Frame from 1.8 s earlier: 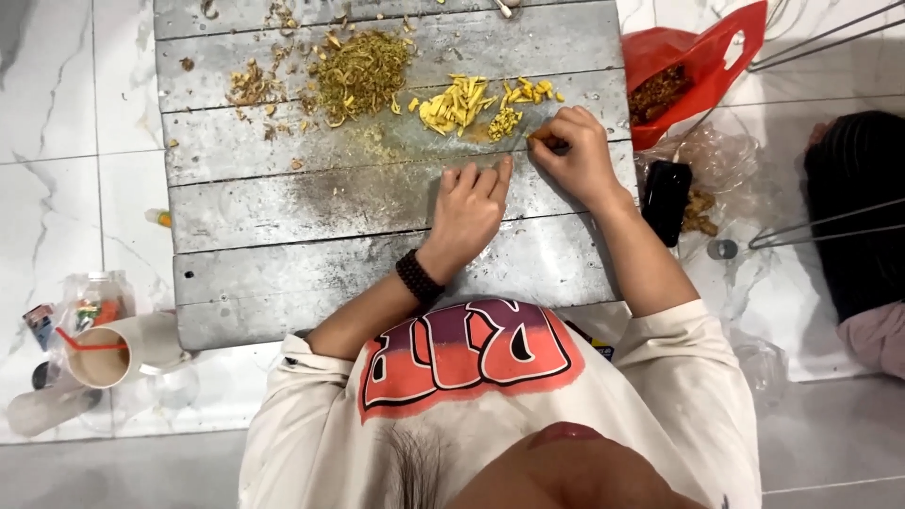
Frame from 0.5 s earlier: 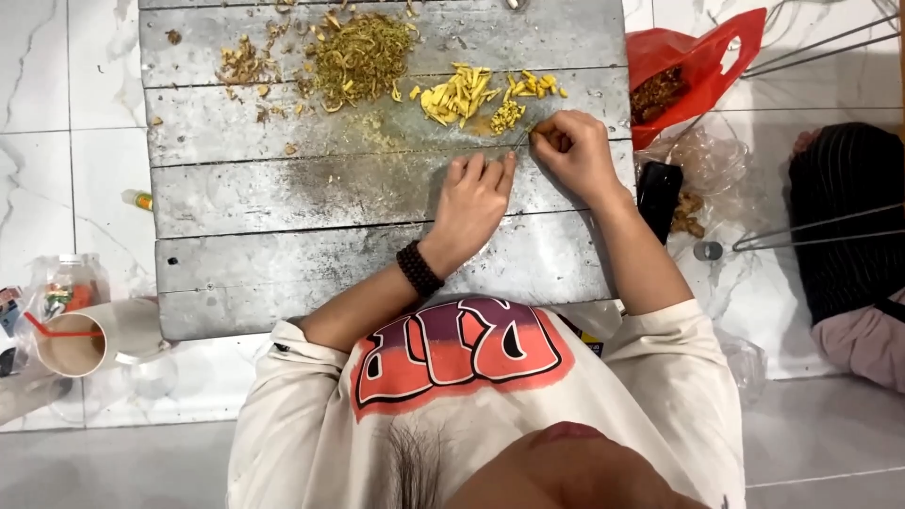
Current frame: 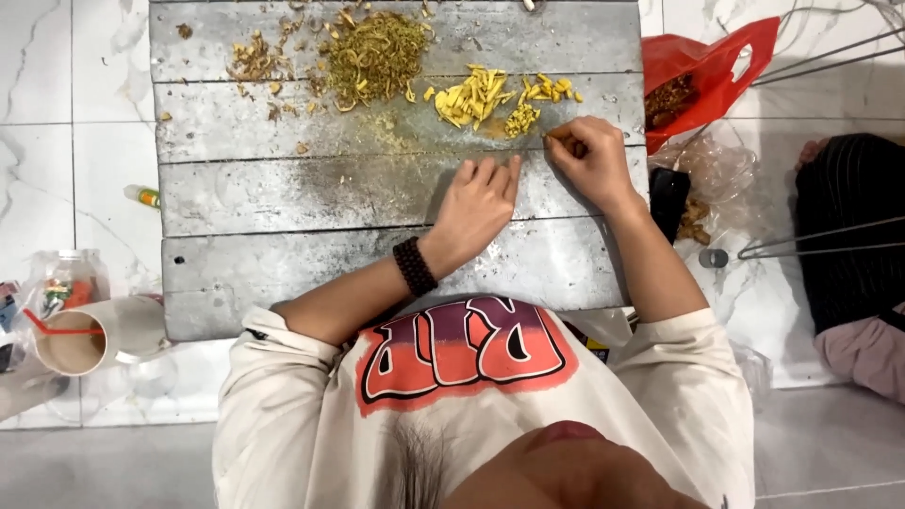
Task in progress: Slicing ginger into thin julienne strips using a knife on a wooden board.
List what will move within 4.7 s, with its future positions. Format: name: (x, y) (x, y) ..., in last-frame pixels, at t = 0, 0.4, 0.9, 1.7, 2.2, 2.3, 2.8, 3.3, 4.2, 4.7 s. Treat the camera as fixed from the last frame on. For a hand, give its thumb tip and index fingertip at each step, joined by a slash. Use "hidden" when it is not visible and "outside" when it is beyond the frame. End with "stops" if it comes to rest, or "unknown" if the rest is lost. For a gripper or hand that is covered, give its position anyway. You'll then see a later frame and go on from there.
small knife: (523, 147) (537, 148) (532, 149) (540, 144) (541, 143) (542, 143) (544, 144) (539, 140) (535, 147) (546, 152)
thin yellow ginger slice: (544, 136) (548, 144) (546, 143) (549, 136) (552, 137) (553, 136) (555, 133) (556, 136) (585, 134) (561, 137)
left hand: (499, 183)/(515, 160) (509, 187)/(529, 165) (504, 188)/(522, 166) (511, 179)/(531, 157) (512, 180)/(531, 156) (512, 181)/(532, 157) (514, 180)/(535, 156) (506, 176)/(523, 149) (504, 185)/(527, 161) (511, 192)/(532, 166)
right hand: (549, 144)/(551, 139) (551, 151)/(554, 148) (553, 153)/(556, 149) (554, 148)/(556, 143) (558, 150)/(559, 144) (561, 148)/(562, 143) (570, 136)/(563, 122) (555, 144)/(558, 135) (606, 125)/(605, 121) (574, 142)/(573, 139)

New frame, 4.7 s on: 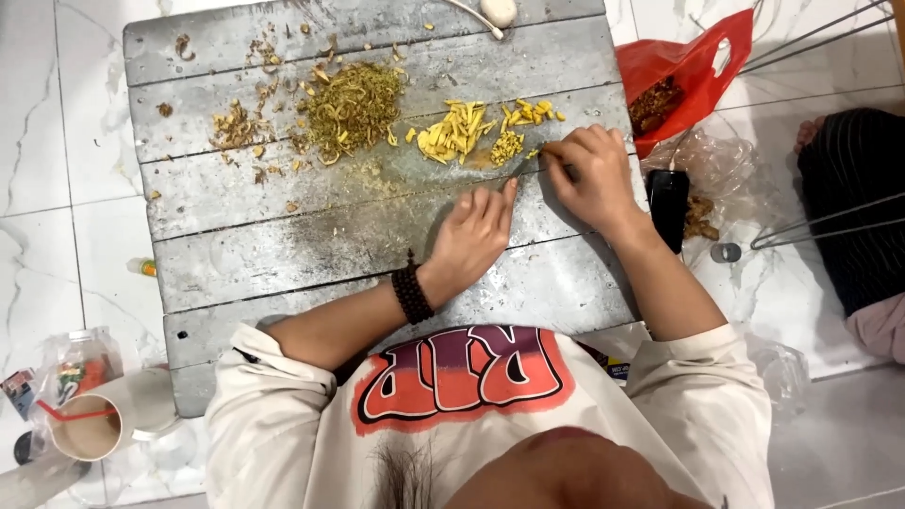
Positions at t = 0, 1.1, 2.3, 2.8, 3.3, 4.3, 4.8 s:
small knife: (522, 168) (521, 167) (508, 170) (510, 157) stops
left hand: (494, 210)/(510, 183) (499, 209)/(515, 183) (480, 211)/(496, 172) stops
right hand: (548, 155)/(546, 152) (549, 151)/(527, 155) (550, 149)/(540, 144) (534, 161)/(532, 151) (531, 161)/(533, 155) (533, 163)/(532, 156) (525, 162)/(528, 156)

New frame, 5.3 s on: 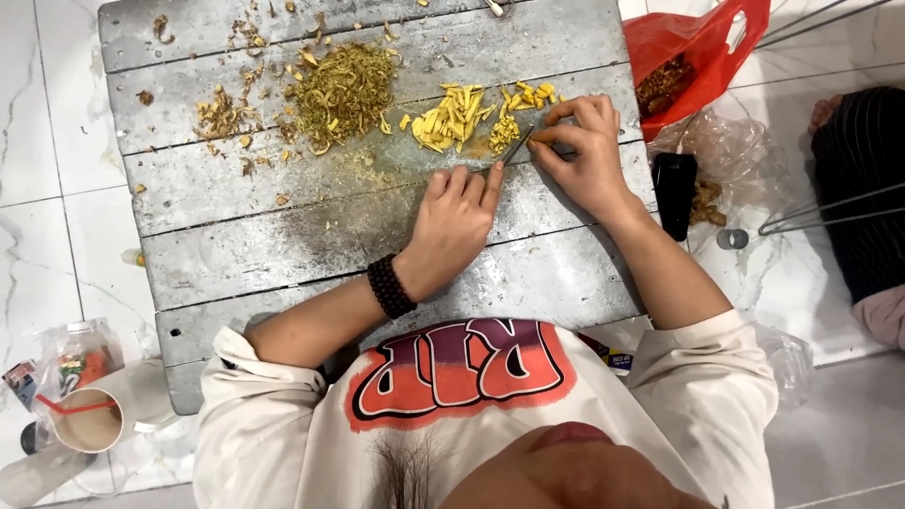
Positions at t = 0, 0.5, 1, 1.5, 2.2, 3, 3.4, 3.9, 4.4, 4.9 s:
right hand: (534, 148)/(535, 143) (532, 144)/(534, 143) (531, 144)/(534, 143) (532, 145)/(534, 142) (534, 148)/(532, 142) (532, 152)/(530, 143) (533, 149)/(533, 144) (552, 155)/(554, 145) (543, 153)/(545, 145) (542, 150)/(544, 144)

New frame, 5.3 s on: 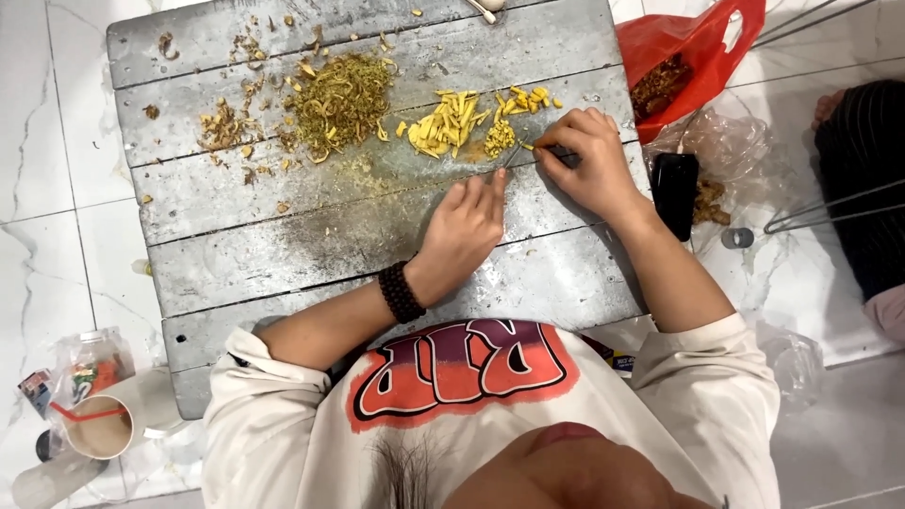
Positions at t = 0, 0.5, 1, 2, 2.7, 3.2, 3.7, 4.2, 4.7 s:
small knife: (509, 156) (508, 158) (514, 154) (514, 157) (512, 156) (518, 155) (521, 154) (521, 155) (528, 157)

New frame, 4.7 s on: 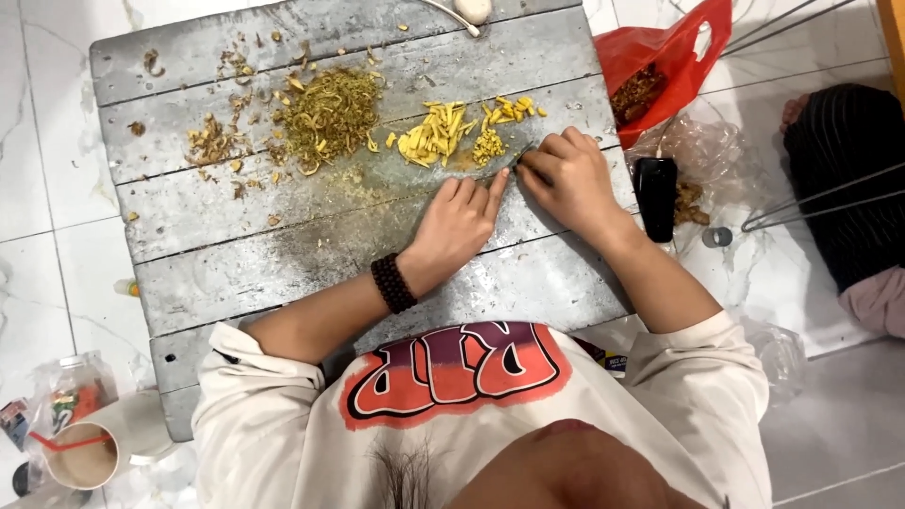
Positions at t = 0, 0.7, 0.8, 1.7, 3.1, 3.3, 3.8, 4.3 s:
small knife: (516, 158) (511, 156) (510, 154) (511, 157) (498, 151) (505, 140) (509, 151) (508, 154)
short yellow ginger piece: (542, 112) (542, 112) (542, 112) (542, 112) (542, 112) (542, 112) (533, 119) (528, 136)
left hand: (482, 198)/(504, 172) (482, 196)/(505, 169) (480, 194)/(503, 166) (480, 198)/(503, 170) (469, 189)/(496, 164) (465, 186)/(494, 155) (470, 210)/(494, 157) (473, 205)/(496, 162)
right hand: (521, 166)/(525, 160) (524, 164)/(521, 159) (525, 166)/(522, 160) (536, 152)/(534, 146) (540, 152)/(536, 145) (544, 145)/(544, 131) (539, 142)/(539, 115) (531, 146)/(526, 137)

